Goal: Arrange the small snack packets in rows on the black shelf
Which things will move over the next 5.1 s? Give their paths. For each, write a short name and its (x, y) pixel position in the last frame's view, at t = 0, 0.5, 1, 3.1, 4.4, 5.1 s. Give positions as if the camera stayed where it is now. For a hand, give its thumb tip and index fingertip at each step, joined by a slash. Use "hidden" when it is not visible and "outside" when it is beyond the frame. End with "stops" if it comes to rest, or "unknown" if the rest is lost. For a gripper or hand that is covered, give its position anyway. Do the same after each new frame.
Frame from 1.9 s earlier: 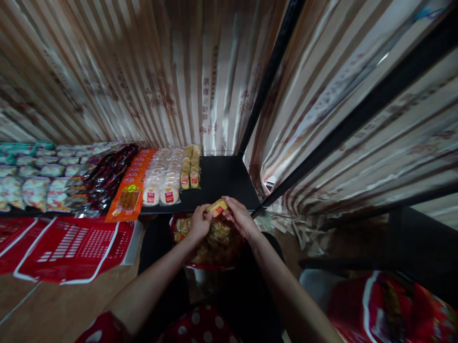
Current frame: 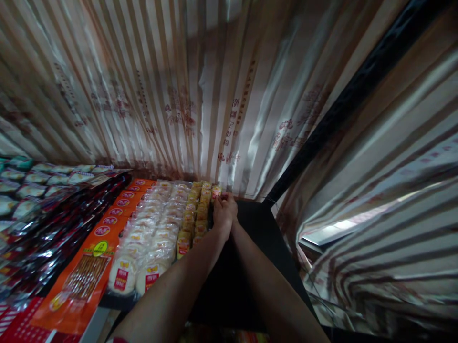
small yellow snack packet: hidden hidden hidden outside (221, 211) (213, 199)

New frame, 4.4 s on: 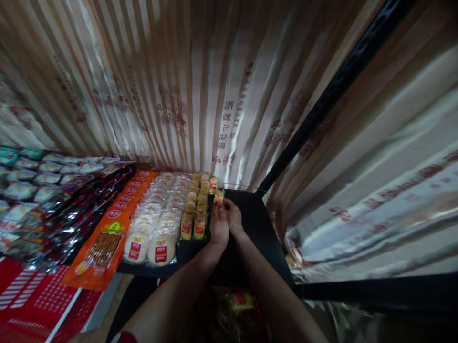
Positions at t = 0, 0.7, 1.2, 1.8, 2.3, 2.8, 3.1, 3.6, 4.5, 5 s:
small yellow snack packet: (219, 197) (212, 187) (213, 192) (213, 200) stops
small yellow snack packet: hidden hidden hidden hidden hidden hidden hidden hidden (237, 307) (228, 251)
left hand: (221, 209)/(220, 203) (224, 199)/(221, 192) unknown
right hand: (221, 204)/(220, 201) (216, 196)/(216, 193) unknown

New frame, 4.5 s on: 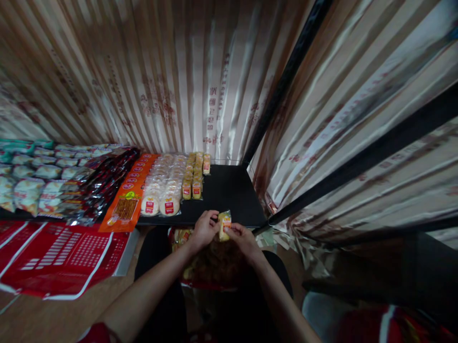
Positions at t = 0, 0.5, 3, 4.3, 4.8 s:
small yellow snack packet: (225, 225) (219, 199) (207, 169) stops
left hand: (218, 224)/(220, 214) (214, 211)/(218, 202) (224, 206)/(225, 201) unknown
right hand: (224, 228)/(222, 228) (221, 204)/(221, 204) (222, 205)/(218, 197) (214, 255)/(209, 249) (225, 244)/(224, 227)

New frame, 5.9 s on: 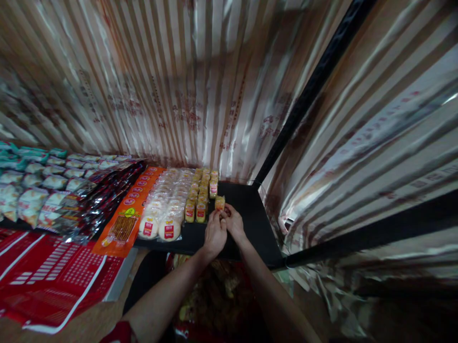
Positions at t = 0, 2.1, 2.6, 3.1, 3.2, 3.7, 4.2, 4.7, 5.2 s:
small yellow snack packet: (220, 203) (213, 196) stops
small yellow snack packet: hidden hidden hidden hidden hidden (224, 283) (227, 243) (220, 210) (215, 200)
right hand: (222, 212)/(222, 205) (212, 285)/(206, 280) (209, 272)/(208, 265) (210, 278)/(206, 276) (212, 281)/(209, 277) (234, 281)/(237, 263) (228, 250)/(229, 241) (222, 217)/(222, 209) (217, 205)/(218, 198)

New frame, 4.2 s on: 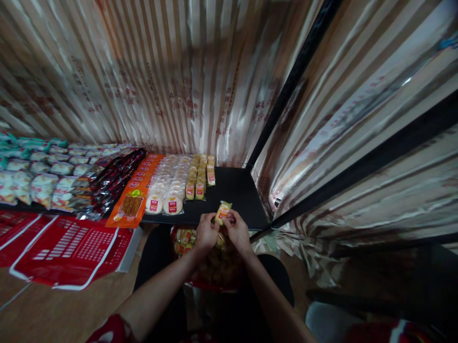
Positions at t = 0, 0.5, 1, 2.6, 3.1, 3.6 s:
small yellow snack packet: (223, 212) (217, 188) (213, 180) stops
left hand: (217, 222)/(217, 216) (217, 211)/(219, 194) (214, 202)/(214, 186) (211, 257)/(215, 251) unknown
right hand: (224, 218)/(225, 212) (219, 194)/(219, 188) (215, 185)/(215, 179) (214, 249)/(210, 248) (213, 254)/(213, 256) unknown

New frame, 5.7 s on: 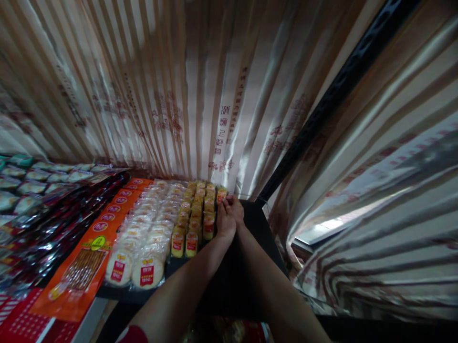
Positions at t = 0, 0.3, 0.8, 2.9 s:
left hand: (233, 207)/(230, 201) (237, 202)/(235, 193) (228, 213)/(225, 209) outside/(181, 326)
right hand: (224, 201)/(225, 200) (222, 199)/(223, 199) (226, 209)/(225, 207) outside/(175, 327)

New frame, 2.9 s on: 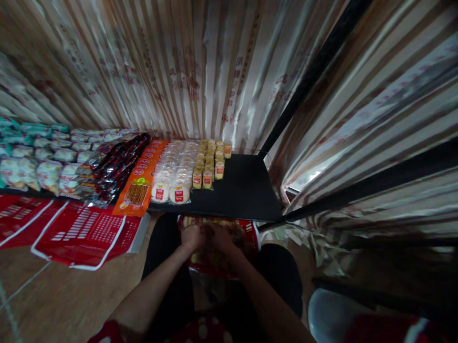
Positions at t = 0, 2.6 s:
right hand: (208, 233)/(201, 227) (232, 160)/(233, 154)

